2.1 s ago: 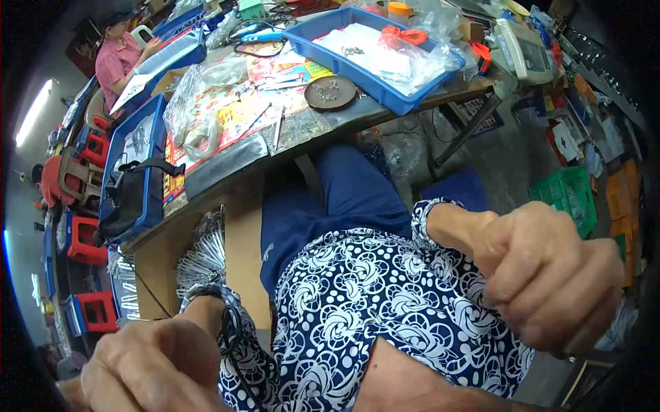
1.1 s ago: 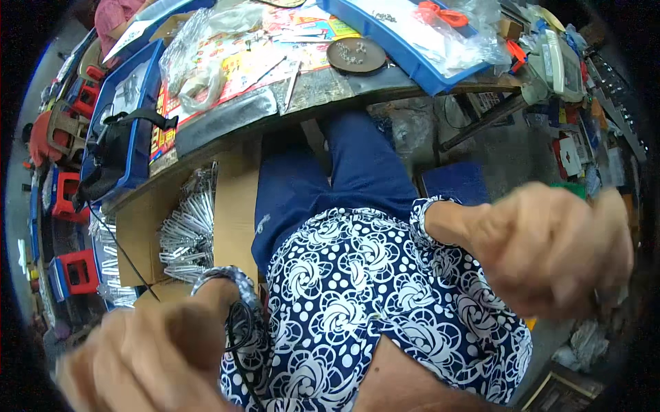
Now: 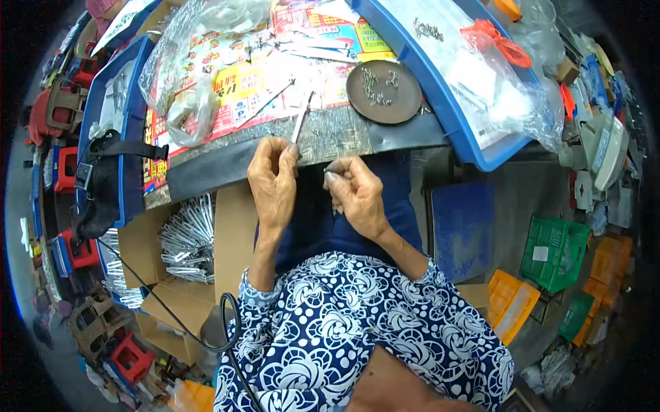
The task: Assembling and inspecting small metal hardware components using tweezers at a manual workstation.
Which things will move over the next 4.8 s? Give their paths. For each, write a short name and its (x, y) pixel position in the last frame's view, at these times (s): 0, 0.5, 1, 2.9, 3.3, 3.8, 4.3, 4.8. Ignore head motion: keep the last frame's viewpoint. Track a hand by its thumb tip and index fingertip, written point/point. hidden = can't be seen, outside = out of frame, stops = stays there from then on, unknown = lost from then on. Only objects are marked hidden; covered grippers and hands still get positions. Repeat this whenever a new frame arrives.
small metal pin: (326, 171) (317, 175) (310, 176) hidden hidden hidden (343, 192) (345, 187)
left hand: (293, 147)/(291, 156) (305, 152)/(303, 153) (396, 263)/(394, 255) (394, 334)/(393, 330) (402, 335)/(399, 332) (397, 367)/(397, 358) (401, 361)/(400, 353) (299, 217)/(304, 204)
right hand: (329, 177)/(329, 173) (322, 180)/(322, 180) (313, 180)/(313, 178) (252, 218)/(256, 207) (286, 182)/(290, 181) (344, 179)/(340, 181) (346, 194)/(346, 197) (349, 193)/(349, 193)

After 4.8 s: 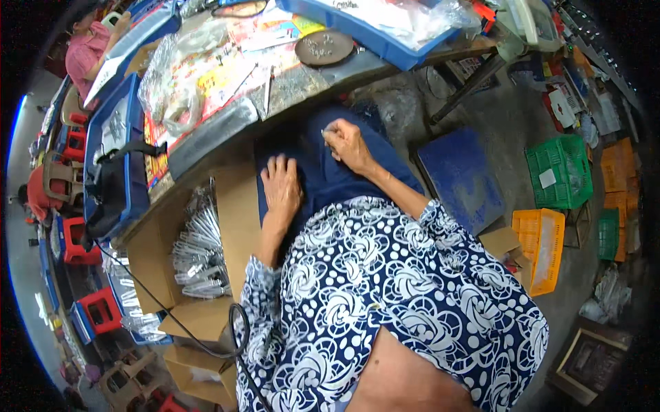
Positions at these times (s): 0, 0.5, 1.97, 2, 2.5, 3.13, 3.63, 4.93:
small metal pin: (323, 131) (325, 127) (333, 90) (333, 91) (337, 94) (338, 108) stops
left hand: (293, 178)/(293, 163) (305, 200)/(299, 195) (304, 63)/(305, 60) (304, 62)/(305, 59) (311, 49)/(309, 45) (319, 44)/(320, 38) (316, 55)/(312, 44) (325, 31)/(323, 26)
right hand: (328, 133)/(329, 136) (328, 131)/(329, 133) (335, 90)/(337, 90) (335, 90)/(336, 90) (341, 98)/(342, 96) (342, 112)/(343, 110) (341, 117)/(342, 115) (342, 114)/(342, 116)

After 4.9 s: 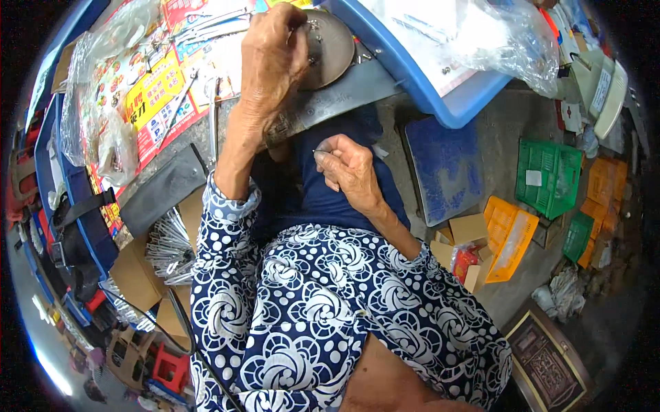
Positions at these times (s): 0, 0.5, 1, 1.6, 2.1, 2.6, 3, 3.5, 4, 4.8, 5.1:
small metal pin: (313, 151) (324, 137) (328, 111) (304, 47) (298, 37) (333, 86) (323, 100) (320, 104) (319, 70) (198, 120) (192, 128)
left hand: (304, 24)/(302, 15) (284, 31)/(281, 17) (256, 26)/(269, 9) (257, 36)/(271, 23) (270, 42)/(279, 31) (281, 33)/(283, 19) (279, 39)/(286, 28) (290, 42)/(304, 27) (289, 32)/(284, 21) (187, 127)/(192, 112) (186, 133)/(188, 119)
right hand: (319, 157)/(318, 156) (328, 143)/(327, 142) (333, 117)/(333, 114) (309, 53)/(311, 49) (301, 42)/(303, 39) (339, 92)/(339, 90) (328, 107)/(329, 103) (323, 112)/(325, 107) (325, 79)/(325, 76) (205, 130)/(211, 123) (197, 136)/(202, 128)

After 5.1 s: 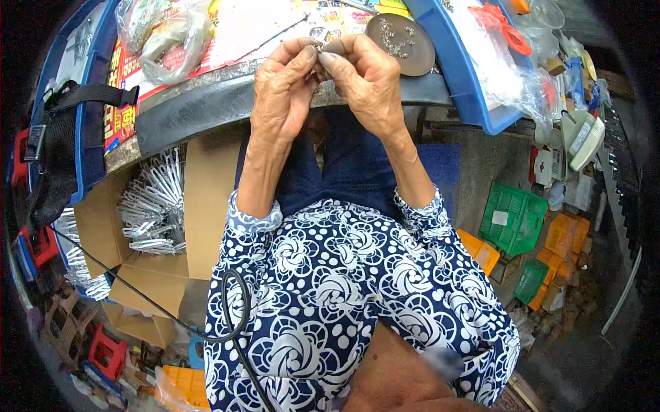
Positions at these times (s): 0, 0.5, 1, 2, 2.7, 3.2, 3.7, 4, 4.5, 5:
small metal pin: (319, 49) (321, 53) (324, 53) (346, 132) (351, 129) (403, 98) (370, 65) (358, 66) (365, 72) (352, 70)
left hand: (309, 50)/(312, 42) (308, 54)/(314, 47) (312, 47)/(323, 48) (391, 21)/(397, 13) (388, 47)/(393, 35) (405, 37)/(404, 29) (359, 60)/(363, 54) (348, 63)/(353, 56) (359, 69)/(361, 65) (346, 72)/(348, 67)
right hand: (328, 55)/(328, 54) (329, 59)/(328, 58) (334, 59)/(331, 57) (349, 138)/(353, 134) (355, 137)/(357, 133) (405, 103)/(403, 102) (378, 71)/(375, 70) (366, 73)/(363, 72) (376, 77)/(370, 77) (363, 75)/(357, 77)

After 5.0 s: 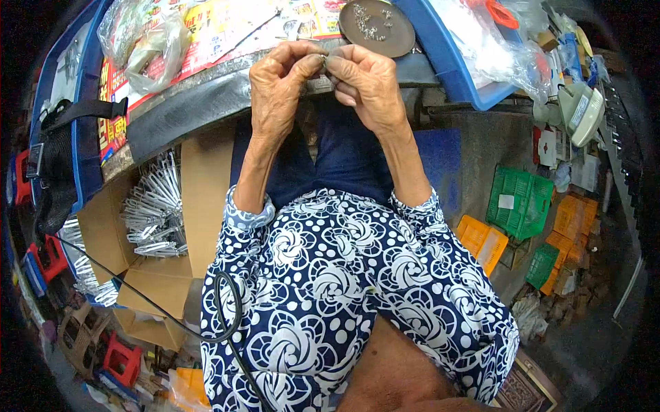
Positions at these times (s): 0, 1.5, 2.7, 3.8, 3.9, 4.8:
small metal pin: (325, 57) (326, 44) (365, 140) (312, 155) (311, 151) (300, 155)
left hand: (319, 59)/(321, 55) (321, 51)/(322, 48) (360, 145)/(355, 132) (310, 159)/(307, 151) (309, 158)/(306, 149) (296, 160)/(295, 152)
right hand: (335, 60)/(331, 63) (339, 48)/(336, 49) (388, 151)/(380, 154) (323, 153)/(323, 161) (322, 152)/(322, 160) (306, 160)/(305, 161)

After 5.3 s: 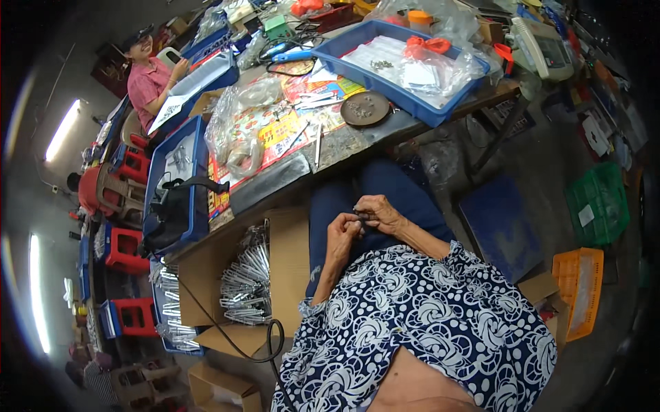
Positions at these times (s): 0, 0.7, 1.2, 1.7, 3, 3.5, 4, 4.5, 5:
left hand: (360, 224)/(360, 221) (374, 231)/(374, 230) (383, 236)/(380, 238) (378, 234)/(381, 231) (350, 333)/(375, 330) (339, 324)/(366, 321) (340, 333)/(367, 328) (361, 339)/(385, 333) (350, 325)/(375, 314)

